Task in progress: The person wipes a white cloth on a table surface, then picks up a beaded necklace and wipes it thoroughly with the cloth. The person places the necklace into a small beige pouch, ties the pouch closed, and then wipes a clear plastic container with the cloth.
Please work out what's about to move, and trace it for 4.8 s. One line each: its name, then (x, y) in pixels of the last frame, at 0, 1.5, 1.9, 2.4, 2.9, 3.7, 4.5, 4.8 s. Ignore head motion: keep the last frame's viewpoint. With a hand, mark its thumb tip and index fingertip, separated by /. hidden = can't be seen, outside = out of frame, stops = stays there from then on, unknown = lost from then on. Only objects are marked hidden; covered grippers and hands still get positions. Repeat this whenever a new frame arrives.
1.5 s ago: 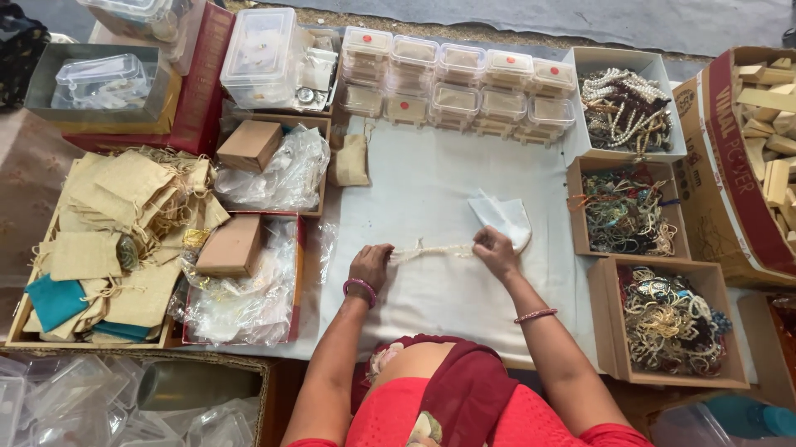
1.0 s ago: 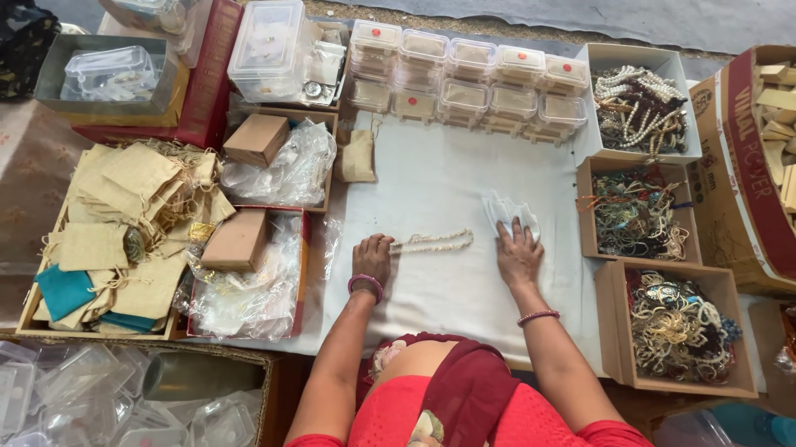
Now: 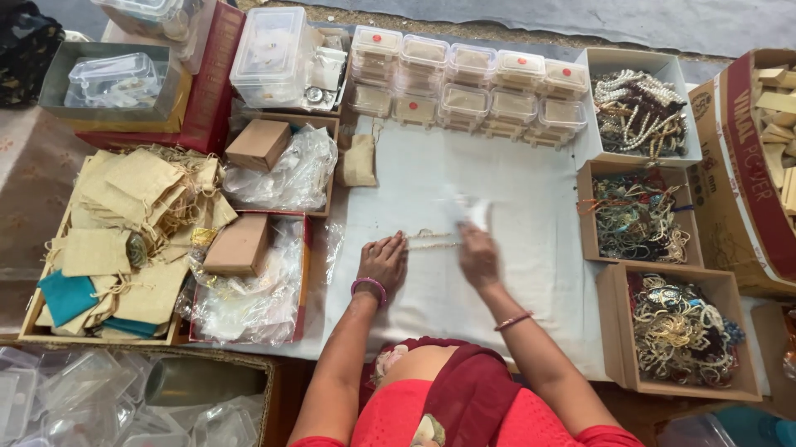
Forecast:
white wiping cloth: (470, 212) (430, 209) (462, 211) (436, 229) (458, 216) (431, 235) (436, 225) (497, 211)
cream beaded necklace: (433, 240) (471, 236) (434, 238) (433, 242) (432, 246) (475, 238) (451, 238) (442, 237)
left hand: (401, 257)/(403, 239) (412, 263)/(405, 235) (406, 260)/(403, 237) (405, 255)/(397, 242) (419, 275)/(427, 253) (418, 274)/(415, 252) (418, 273)/(419, 247) (418, 269)/(418, 243)
right hand: (467, 241)/(460, 222) (432, 248)/(430, 226) (451, 248)/(460, 221) (426, 264)/(433, 241) (443, 237)/(451, 231) (419, 272)/(421, 253) (418, 261)/(421, 234) (466, 238)/(478, 213)

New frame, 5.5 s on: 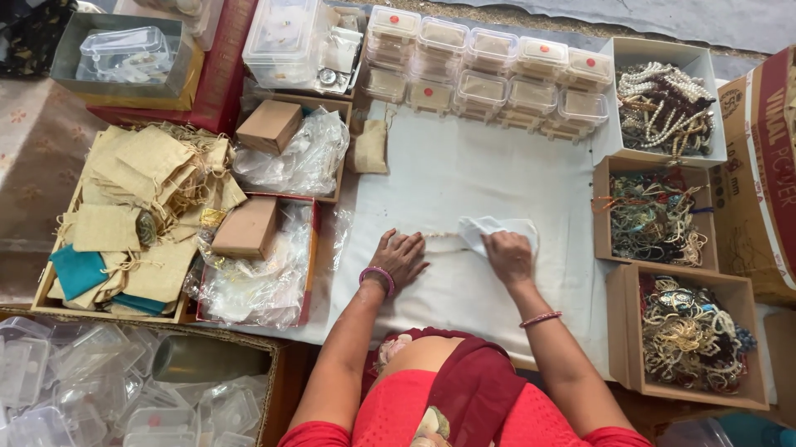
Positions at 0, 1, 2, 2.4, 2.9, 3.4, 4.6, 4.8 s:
white wiping cloth: (498, 233) (508, 209) (445, 223) (495, 221) (453, 223) (527, 222) (470, 227) (431, 238)
cream beaded necklace: (443, 243) (447, 239) (450, 239) (451, 239) (453, 237) (455, 235) (427, 230) (400, 218)
left hand: (425, 264)/(421, 237) (427, 266)/(426, 237) (423, 263)/(415, 236) (424, 260)/(416, 231) (421, 260)/(410, 242) (421, 257)/(416, 232) (420, 262)/(421, 234) (413, 250)/(401, 221)
right hand: (483, 236)/(493, 243) (466, 227)/(486, 207) (441, 253)/(438, 235) (498, 241)/(503, 235) (449, 247)/(431, 229) (524, 236)/(516, 219) (470, 246)/(459, 230) (457, 252)/(445, 248)

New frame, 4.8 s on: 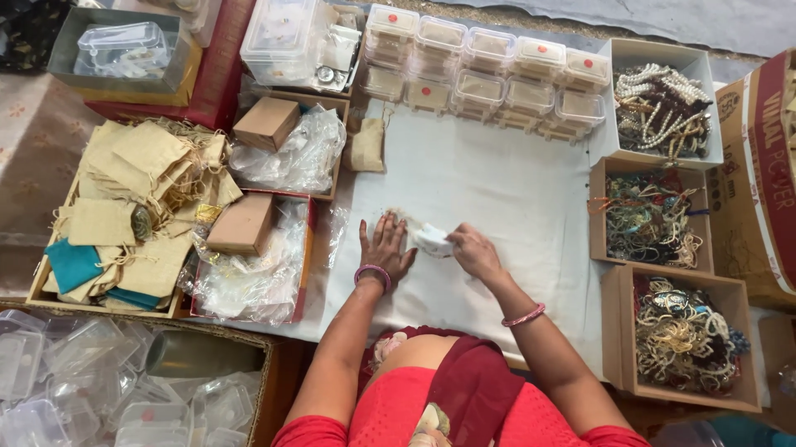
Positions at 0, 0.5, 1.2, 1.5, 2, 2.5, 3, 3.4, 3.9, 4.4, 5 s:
white wiping cloth: (430, 237) (477, 211) (445, 222) (493, 214) (450, 230) (454, 213) (502, 214) (454, 216) (558, 224) (556, 237) (556, 237)
cream beaded necklace: (400, 217) (434, 232) (438, 235) (440, 237) (487, 228) (440, 247) (454, 244) (433, 250) (455, 246) (452, 245) (441, 229)
left hand: (413, 249)/(401, 219) (415, 260)/(412, 251) (408, 259)/(414, 247) (411, 257)/(411, 244) (413, 267)/(425, 260) (413, 268)/(420, 260) (412, 265)/(418, 258) (415, 264)/(412, 260) (415, 262)/(416, 243) (416, 243)/(406, 238) (403, 227)/(403, 219)
right hand: (457, 252)/(445, 248) (480, 233)/(469, 214) (465, 244)/(444, 230) (506, 237)/(493, 223) (469, 249)/(448, 236) (459, 233)/(447, 221) (506, 242)/(493, 223) (453, 250)/(433, 236) (528, 236)/(525, 219) (503, 235)/(493, 234) (485, 233)/(479, 225)

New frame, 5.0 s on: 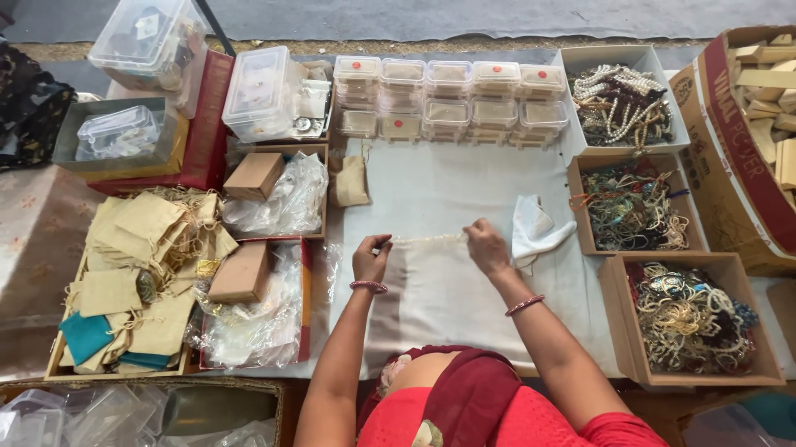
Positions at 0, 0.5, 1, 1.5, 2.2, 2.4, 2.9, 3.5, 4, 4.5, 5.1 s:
white wiping cloth: (535, 230) (540, 214) (452, 222) (416, 229) (415, 232) (449, 228) (413, 235) (534, 219) (528, 233) stops
cream beaded necklace: (427, 240) (455, 250) (440, 257) (471, 244) (470, 246) (438, 256) (468, 247) (453, 255) (433, 245) (432, 258) (432, 263)
left hand: (390, 244)/(389, 236) (420, 273)/(416, 263) (419, 264)/(409, 260) (417, 264)/(412, 255) (414, 266)/(410, 260) (414, 265)/(407, 260) (410, 266)/(406, 258) (414, 262)/(406, 256) (424, 244)/(424, 252) (431, 242)/(433, 256) (430, 247)/(431, 265)
right hand: (470, 236)/(463, 230) (527, 237)/(521, 223) (467, 253)/(450, 240) (438, 257)/(421, 239) (438, 264)/(419, 251) (469, 259)/(451, 245) (441, 260)/(424, 248) (516, 245)/(516, 223) (438, 247)/(436, 235) (431, 262)/(431, 258) (437, 259)/(433, 254)

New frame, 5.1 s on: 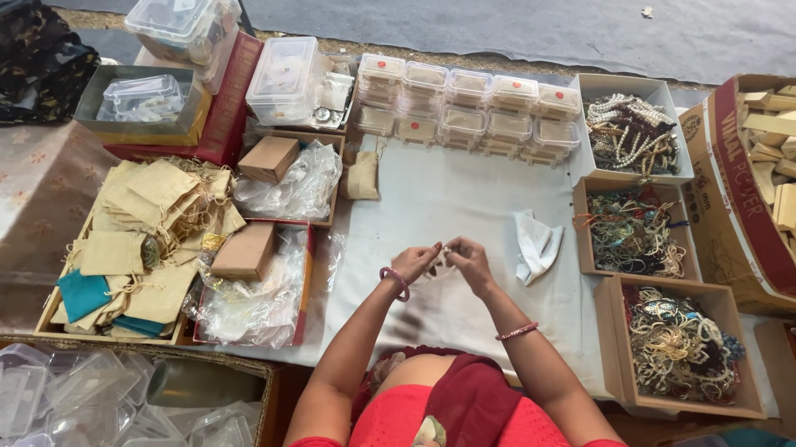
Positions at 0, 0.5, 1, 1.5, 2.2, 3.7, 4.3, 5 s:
cream beaded necklace: (440, 261) (431, 248) (439, 255) (453, 263) (470, 272) (441, 274) (445, 286) (442, 259)
small clear plastic bag: hidden hidden hidden hidden (325, 251) (421, 250) (434, 266) (433, 267)
left hand: (441, 245)/(439, 264) (430, 255)/(428, 241) (441, 261)/(438, 259) (448, 280)/(445, 276) (328, 261)/(325, 257) (416, 253)/(411, 233) (435, 288)/(441, 249) (436, 278)/(431, 254)
right hand: (446, 257)/(443, 252) (434, 261)/(438, 247) (444, 252)/(442, 247) (460, 257)/(437, 261) (483, 258)/(463, 256) (441, 254)/(430, 259) (433, 270)/(429, 274) (431, 267)/(441, 251)

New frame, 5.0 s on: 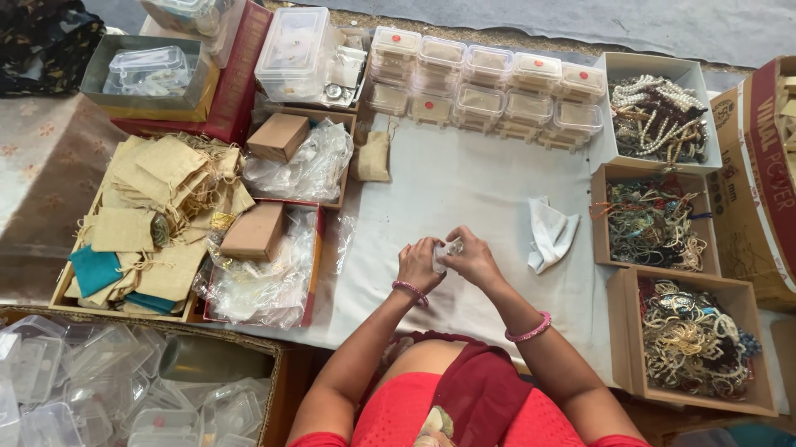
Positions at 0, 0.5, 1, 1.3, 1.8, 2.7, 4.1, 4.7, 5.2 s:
small clear plastic bag: (442, 257) (441, 262) (441, 262) (442, 260) (442, 261) (440, 251) (448, 250) (460, 253) (460, 258)
left hand: (444, 269)/(440, 244) (455, 268)/(448, 249) (459, 268)/(452, 245) (461, 268)/(455, 241) (456, 264)/(447, 219) (455, 258)/(439, 209) (458, 271)/(458, 249) (454, 281)/(436, 245) (359, 237)/(344, 224)
right hand: (439, 258)/(450, 241) (445, 263)/(442, 250) (447, 265)/(441, 255) (448, 264)/(443, 249) (445, 260)/(439, 253) (451, 238)/(451, 229) (461, 251)/(461, 246) (466, 245)/(468, 242) (459, 264)/(465, 243)

